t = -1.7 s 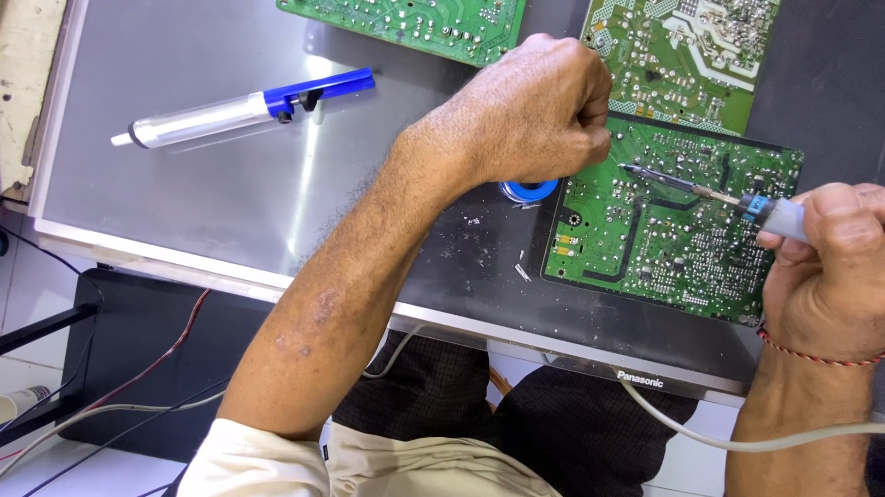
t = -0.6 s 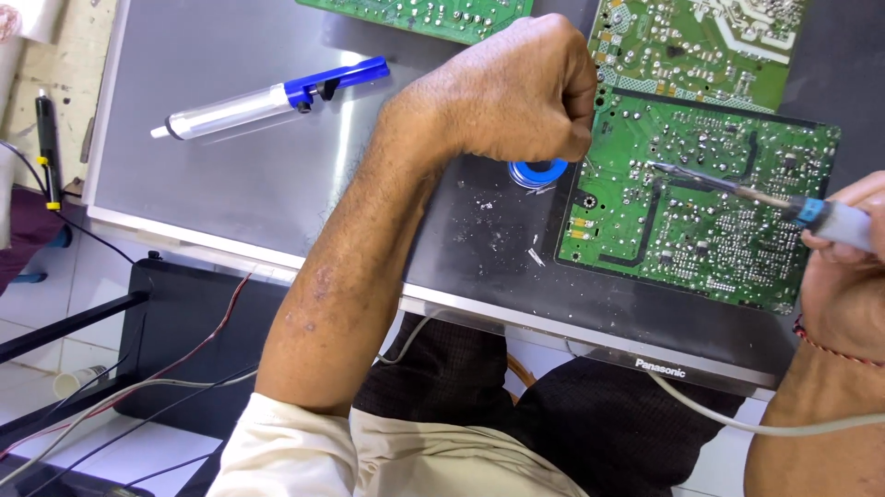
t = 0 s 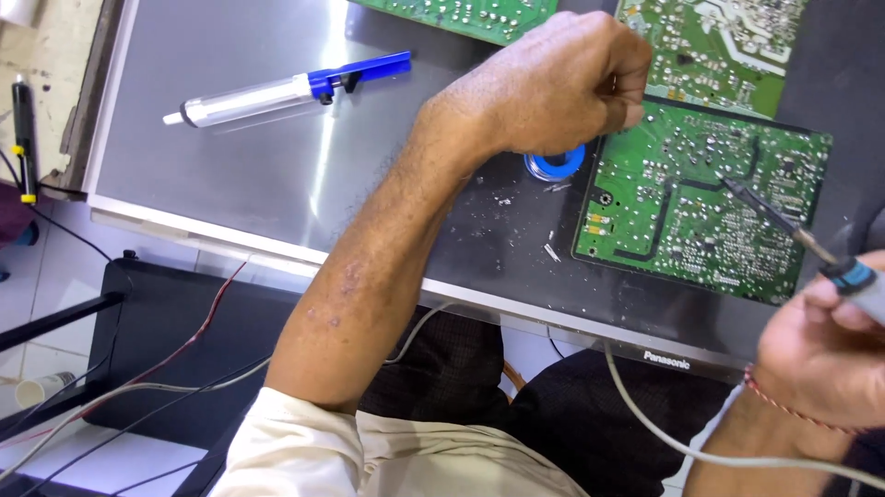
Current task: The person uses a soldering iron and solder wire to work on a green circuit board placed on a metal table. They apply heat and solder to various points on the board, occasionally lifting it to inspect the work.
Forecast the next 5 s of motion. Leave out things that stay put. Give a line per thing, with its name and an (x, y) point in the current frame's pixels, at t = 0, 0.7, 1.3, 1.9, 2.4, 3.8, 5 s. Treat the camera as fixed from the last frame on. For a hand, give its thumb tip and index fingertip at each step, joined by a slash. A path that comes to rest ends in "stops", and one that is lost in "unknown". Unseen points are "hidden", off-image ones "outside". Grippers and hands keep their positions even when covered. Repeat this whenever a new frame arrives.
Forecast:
grey soldering iron: (843, 272) (844, 308) (878, 319) outside outside outside outside
green circuit board with black border: (702, 199) (702, 199) (702, 199) (712, 200) (717, 218) (741, 229) (741, 229)
thin solder wire: (647, 119) (670, 106) (688, 104) (692, 108) (693, 129) hidden (768, 52)
left hand: (624, 106)/(609, 120) (659, 98)/(636, 108) (680, 92)/(664, 94) (680, 95)/(659, 101) (675, 114)/(658, 125) (694, 96)/(737, 108) (704, 78)/(667, 96)
right hand: outside/(859, 325) outside/(876, 338) outside outside outside outside (819, 286)/(878, 249)

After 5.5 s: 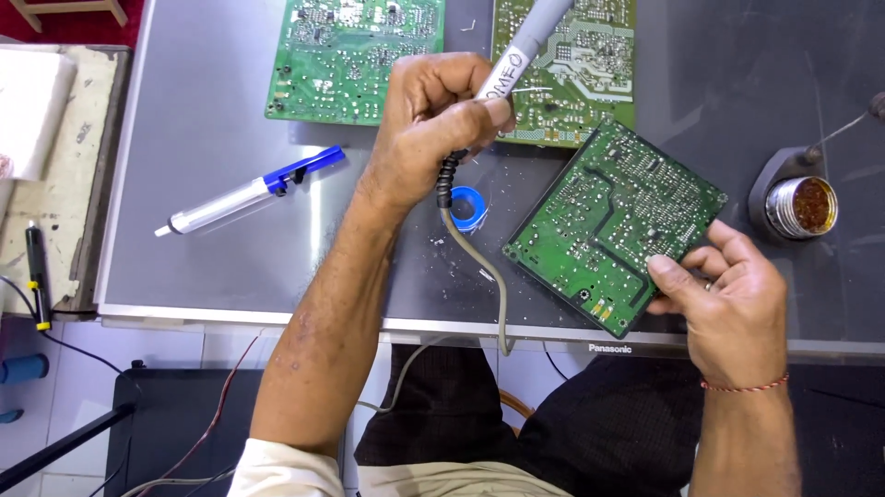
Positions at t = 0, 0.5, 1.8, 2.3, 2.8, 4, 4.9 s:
grey soldering iron: (536, 30) (518, 45) (522, 42) (513, 69) (508, 75) hidden hidden
green circuit board with black border: (615, 226) (731, 234) (614, 239) (586, 233) (574, 218) (580, 222) (580, 222)
thin solder wire: (530, 90) (521, 92) (519, 93) (527, 98) (530, 96) hidden (521, 165)
left hand: (501, 107)/(500, 127) (496, 106)/(492, 128) (491, 108)/(493, 128) (497, 113)/(500, 127) (498, 115)/(497, 130) (536, 208)/(568, 209) (509, 163)/(504, 169)
right hand: (655, 259)/(706, 218) (778, 280)/(792, 233) (658, 197)/(644, 140) (633, 263)/(667, 190) (611, 297)/(636, 260) unknown

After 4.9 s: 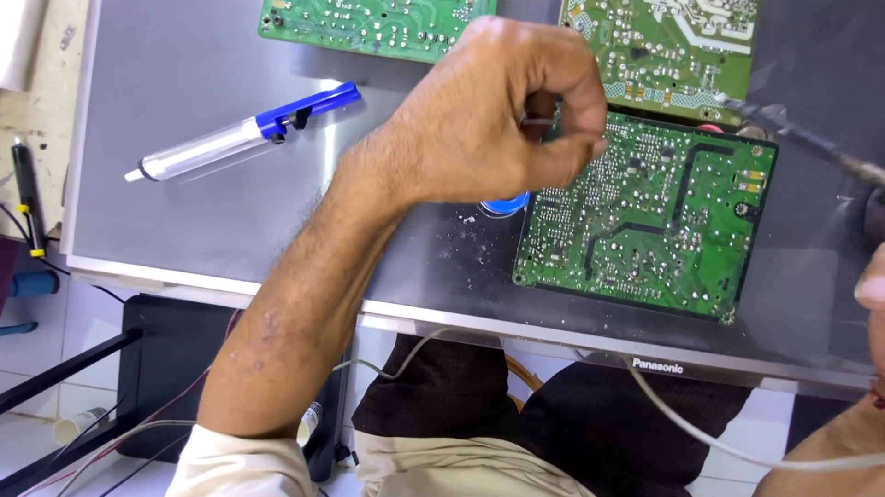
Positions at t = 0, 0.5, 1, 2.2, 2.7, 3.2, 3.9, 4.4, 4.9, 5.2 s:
grey soldering iron: hidden (818, 234) hidden (792, 290) (793, 293) (792, 292) (807, 296) (812, 297) (819, 301) (803, 297)
thin solder wire: (607, 149) (607, 191) (606, 210) (609, 221) stops
left hand: (588, 143)/(582, 152) (595, 184)/(590, 193) (594, 198)/(596, 204) (587, 204)/(592, 211) (582, 202)/(584, 214) (579, 199)/(584, 217) (564, 192)/(579, 213) (567, 192)/(580, 210) (576, 195)/(585, 211) (572, 189)/(578, 214)

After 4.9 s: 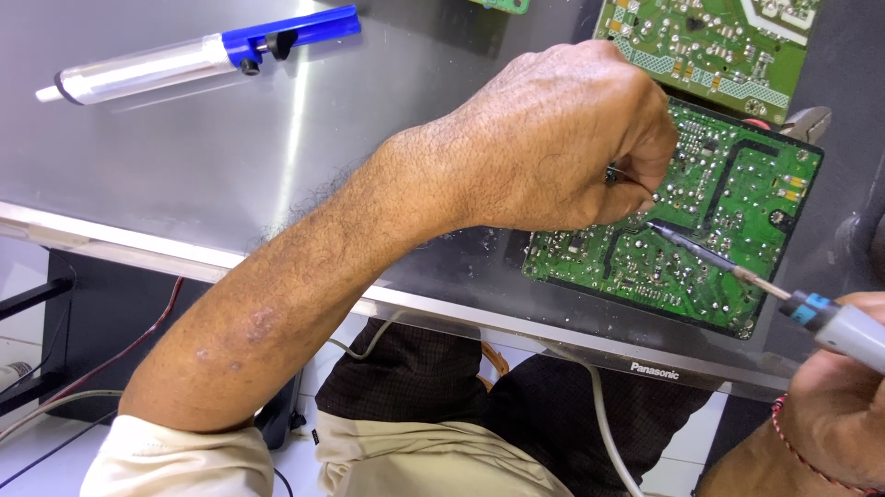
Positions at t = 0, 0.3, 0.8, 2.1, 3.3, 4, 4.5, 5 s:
grey soldering iron: (809, 311) (800, 306) (799, 304) (794, 305) stops
left hand: (611, 178)/(620, 199) (607, 171)/(612, 201) (602, 174)/(613, 202) (600, 172)/(610, 202) (603, 173)/(604, 198) (594, 168)/(598, 192) (601, 170)/(600, 201) (592, 170)/(594, 199)
right hand: outside/(863, 353) outside/(838, 345) (884, 358)/(843, 341) outside/(845, 336) outside/(866, 325) outside/(864, 331) outside/(862, 329) outside/(869, 326)

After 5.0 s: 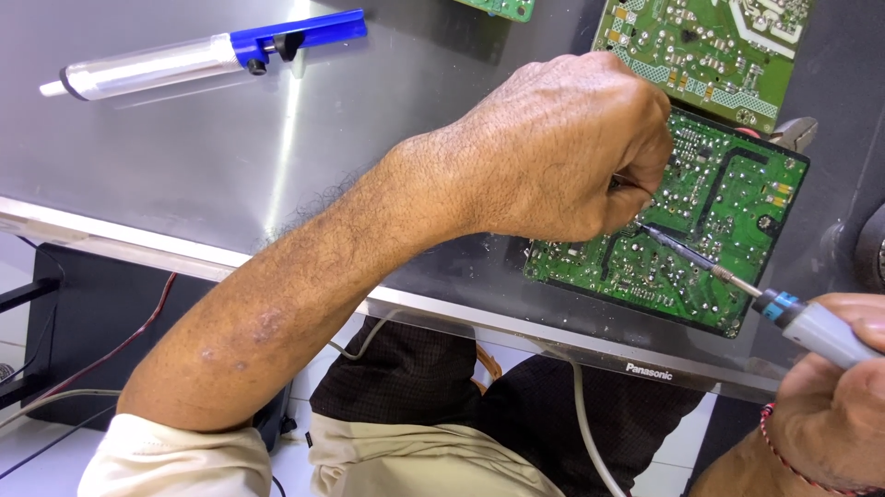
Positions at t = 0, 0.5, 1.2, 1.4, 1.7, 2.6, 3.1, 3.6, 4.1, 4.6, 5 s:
grey soldering iron: (780, 308) (800, 306) (773, 325) (764, 329) (758, 321) (757, 320) (756, 319) (791, 331) (824, 317) (816, 317) (802, 302)
thin solder wire: (644, 211) (649, 201) (646, 216) (645, 218) (643, 219) (641, 219) (642, 219) (665, 197) (698, 180) (708, 148) (682, 169)
left hand: (593, 174)/(595, 202) (609, 168)/(595, 196) (618, 188)/(593, 203) (612, 183)/(583, 203) (605, 181)/(582, 203) (613, 188)/(576, 186) (616, 190)/(587, 198) (645, 186)/(618, 190) (691, 170)/(669, 167) (690, 138)/(670, 145) (679, 158)/(660, 154)
right hand: (880, 365)/(853, 328) outside/(844, 340) (877, 390)/(840, 364) (861, 383)/(832, 361) (855, 384)/(831, 357) (851, 374)/(832, 351) (850, 377)/(832, 354) outside/(859, 374) outside/(865, 357) outside/(877, 355) outside/(876, 339)

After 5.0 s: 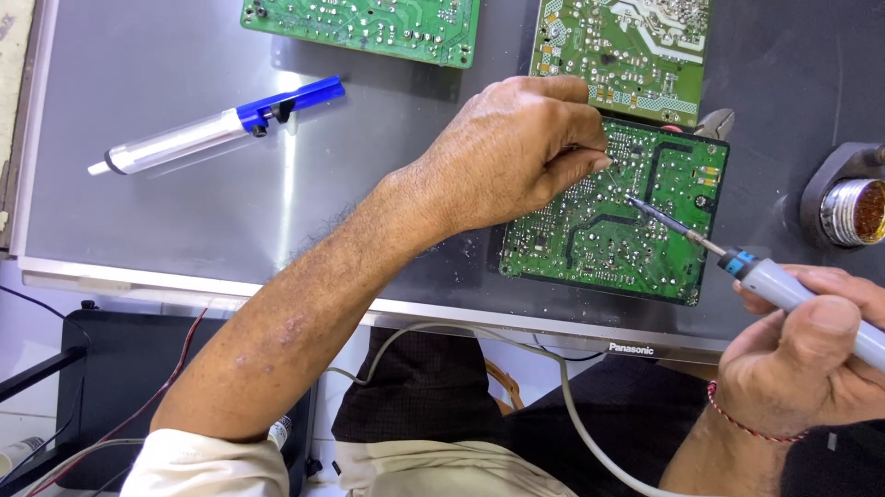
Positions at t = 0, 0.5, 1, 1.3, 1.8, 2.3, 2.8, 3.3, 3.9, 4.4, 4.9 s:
grey soldering iron: (741, 265) (719, 269) (712, 261) (706, 260) (703, 257) (704, 257) (705, 259) (708, 256) (707, 256) (728, 270) (722, 267)
thin solder wire: (611, 166) (588, 176) (586, 184) (585, 187) (584, 187) (586, 189) (587, 191) (586, 189) (586, 187) (594, 184) (599, 187)
left hand: (606, 157)/(592, 157) (557, 166)/(557, 184) (553, 165)/(555, 187) (551, 166)/(554, 186) (552, 165)/(554, 186) (547, 166)/(550, 187) (549, 166)/(553, 189) (548, 168)/(549, 187) (557, 166)/(555, 184) (573, 176)/(552, 187) (581, 178)/(558, 186)
right hand: (832, 302)/(809, 288) (810, 305)/(782, 296) (801, 290)/(775, 283) (792, 290)/(773, 282) (788, 290)/(770, 277) (790, 292)/(774, 281) (793, 290)/(775, 279) (797, 289)/(778, 278) (795, 288)/(777, 278) (821, 307)/(790, 301) (814, 303)/(786, 293)

